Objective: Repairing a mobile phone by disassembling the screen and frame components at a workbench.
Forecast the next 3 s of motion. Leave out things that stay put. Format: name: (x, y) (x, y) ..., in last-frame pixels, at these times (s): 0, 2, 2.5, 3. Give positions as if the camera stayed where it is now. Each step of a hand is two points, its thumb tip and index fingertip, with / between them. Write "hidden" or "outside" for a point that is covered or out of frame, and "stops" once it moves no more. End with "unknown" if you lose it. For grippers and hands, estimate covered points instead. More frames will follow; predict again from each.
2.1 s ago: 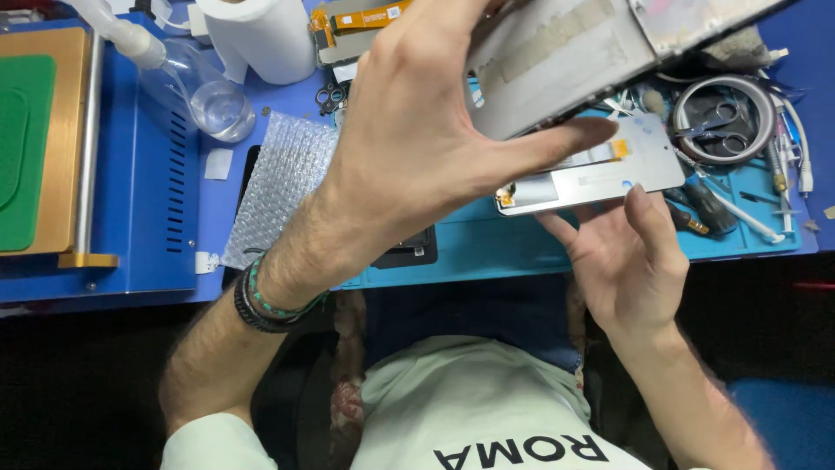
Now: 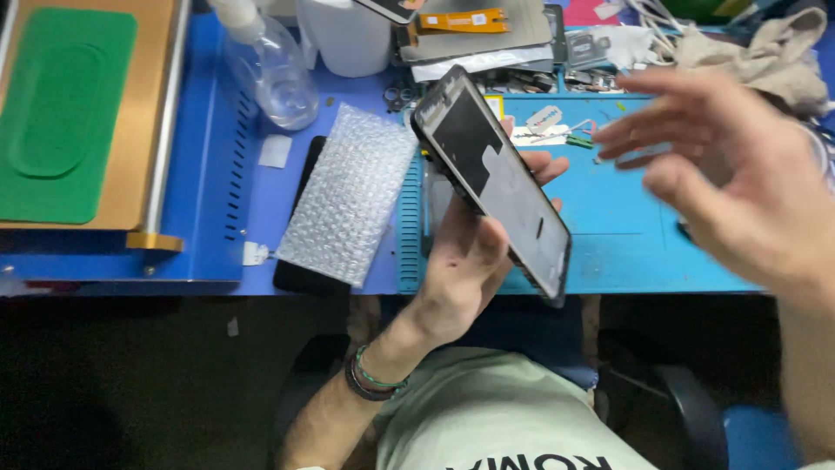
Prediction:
phone midframe with black rim and silver plate: (493, 185) (591, 233) (594, 233) (603, 243)
left hand: (492, 227)/(500, 130) (585, 296)/(517, 174) (585, 293)/(525, 179) (585, 294)/(533, 193)

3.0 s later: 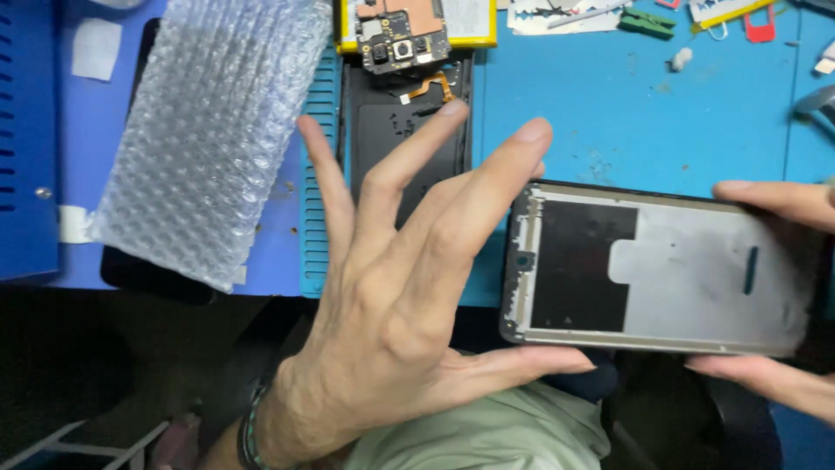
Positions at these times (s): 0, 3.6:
phone midframe with black rim and silver plate: (659, 272) (656, 239)
left hand: (602, 356)/(511, 149) (545, 277)/(561, 243)

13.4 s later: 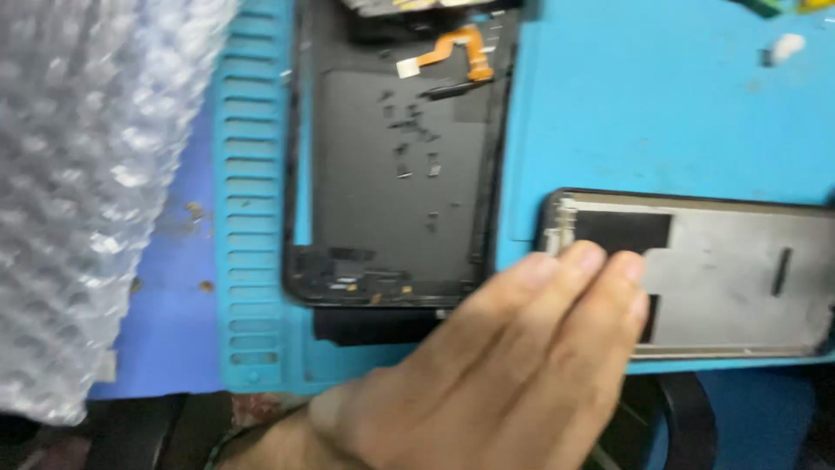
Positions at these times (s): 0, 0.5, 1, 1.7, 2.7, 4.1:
phone midframe with black rim and silver plate: (691, 277) (691, 277) (691, 277) (706, 274) (642, 231) (645, 241)
metal tweezers: hidden outside outside outside (799, 276) (820, 293)
slim gray precision screwdriver: hidden (796, 221) outside hidden hidden hidden
left hand: (630, 362)/(640, 288) (800, 406)/(800, 255) (748, 393)/outside (685, 354)/outside outside outside

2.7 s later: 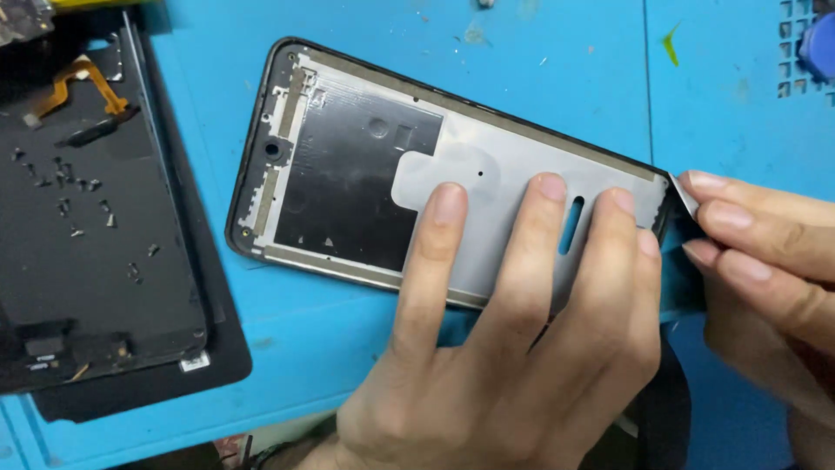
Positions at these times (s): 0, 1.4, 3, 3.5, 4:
phone midframe with black rim and silver plate: (450, 193) (470, 202) stops
metal tweezers: (686, 198) (712, 212) (680, 181) (713, 205) (713, 207)
left hand: (658, 282)/(647, 239) (658, 277)/(633, 257) (657, 276)/(629, 270) (663, 290)/(645, 260) (665, 288)/(641, 263)
right hand: (716, 334)/(751, 257) (718, 271)/(762, 285) (709, 257)/(745, 241) (730, 255)/(783, 265) (764, 286)/(771, 250)

